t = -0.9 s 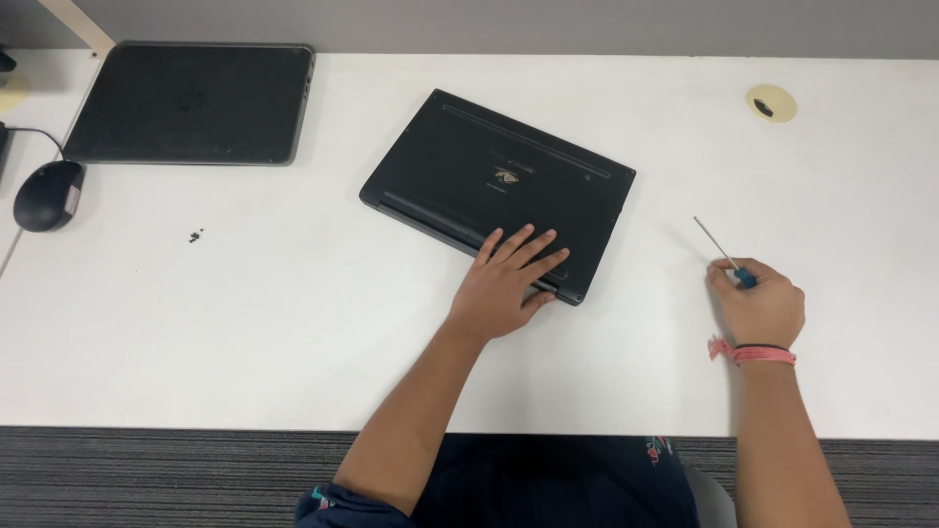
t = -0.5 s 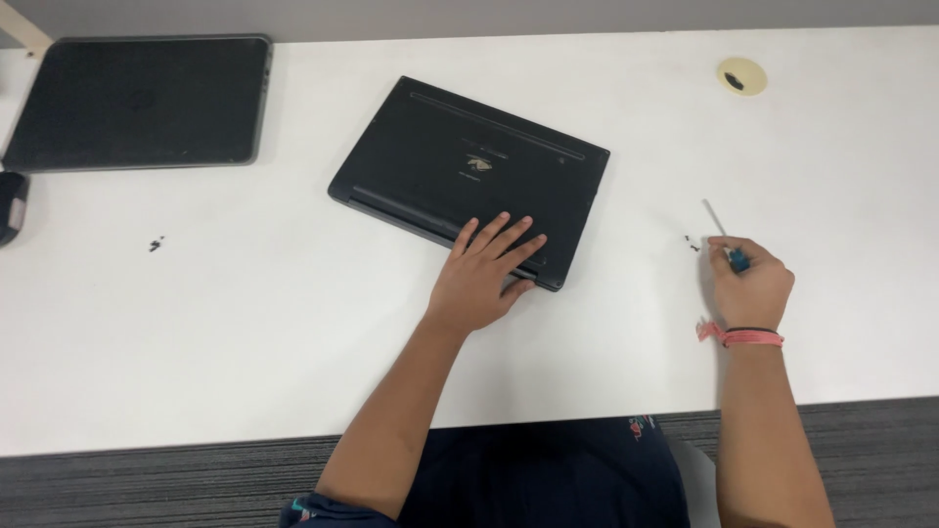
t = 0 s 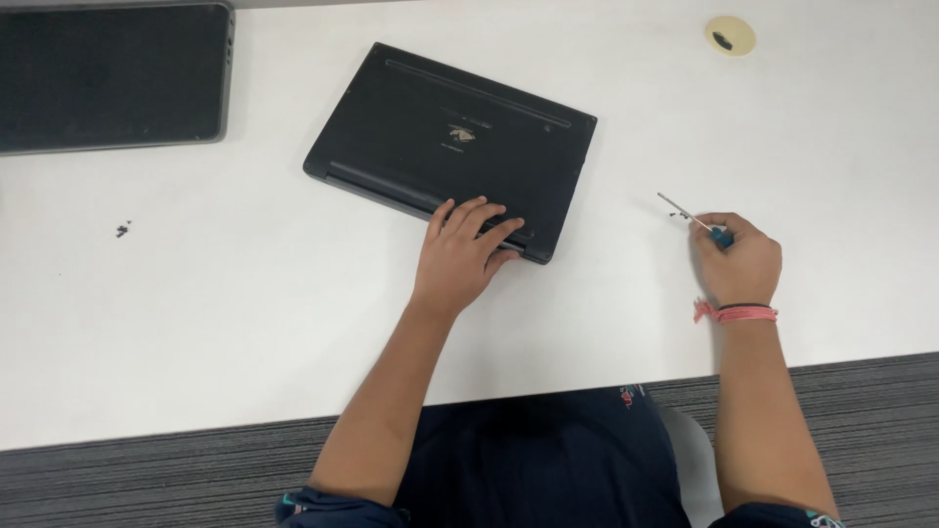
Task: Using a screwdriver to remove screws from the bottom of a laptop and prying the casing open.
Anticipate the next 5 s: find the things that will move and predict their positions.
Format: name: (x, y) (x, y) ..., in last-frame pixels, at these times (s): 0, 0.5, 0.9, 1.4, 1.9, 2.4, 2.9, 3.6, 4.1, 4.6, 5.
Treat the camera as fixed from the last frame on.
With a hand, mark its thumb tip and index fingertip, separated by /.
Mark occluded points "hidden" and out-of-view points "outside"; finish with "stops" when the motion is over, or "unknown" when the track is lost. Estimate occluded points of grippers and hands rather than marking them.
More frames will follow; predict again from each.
black upside-down laptop with worn sticker: (453, 150) (450, 147) (454, 158) (450, 155) (456, 160) (455, 168) (454, 165) (454, 170) (449, 173) (457, 179) (458, 182)
blue-handled screwdriver: (703, 224) (708, 249) (548, 318) (533, 297) (528, 308) (522, 316) (541, 306) (809, 216) (549, 297) (544, 299) (539, 307)
left hand: (517, 258)/(517, 225) (514, 257)/(511, 226) (515, 262)/(513, 229) (513, 260)/(511, 231) (441, 155)/(299, 140) (408, 129)/(190, 125) (447, 235)/(368, 174) (435, 240)/(398, 187) (441, 237)/(397, 191) (436, 222)/(368, 181) (366, 189)/(305, 168)
right hand: (696, 226)/(700, 224) (686, 234)/(686, 229) (549, 283)/(539, 257) (544, 281)/(547, 265) (527, 288)/(545, 278) (522, 295)/(540, 285) (544, 281)/(553, 266) (751, 200)/(746, 190) (553, 314)/(548, 303) (553, 314)/(548, 303) (551, 322)/(547, 307)

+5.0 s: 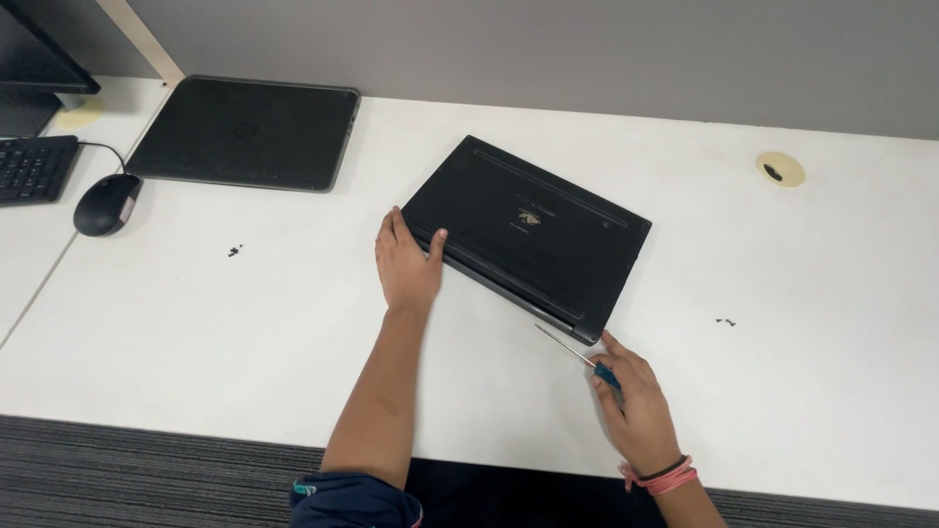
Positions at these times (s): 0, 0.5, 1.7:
black upside-down laptop with worn sticker: (522, 236) (522, 238) (532, 254)
blue-handled screwdriver: (585, 361) (578, 358) (648, 294)
left hand: (441, 233)/(394, 210) (408, 232)/(398, 220) (452, 343)/(428, 309)
right hand: (596, 377)/(593, 363) (592, 376)/(591, 364) (645, 317)/(634, 307)

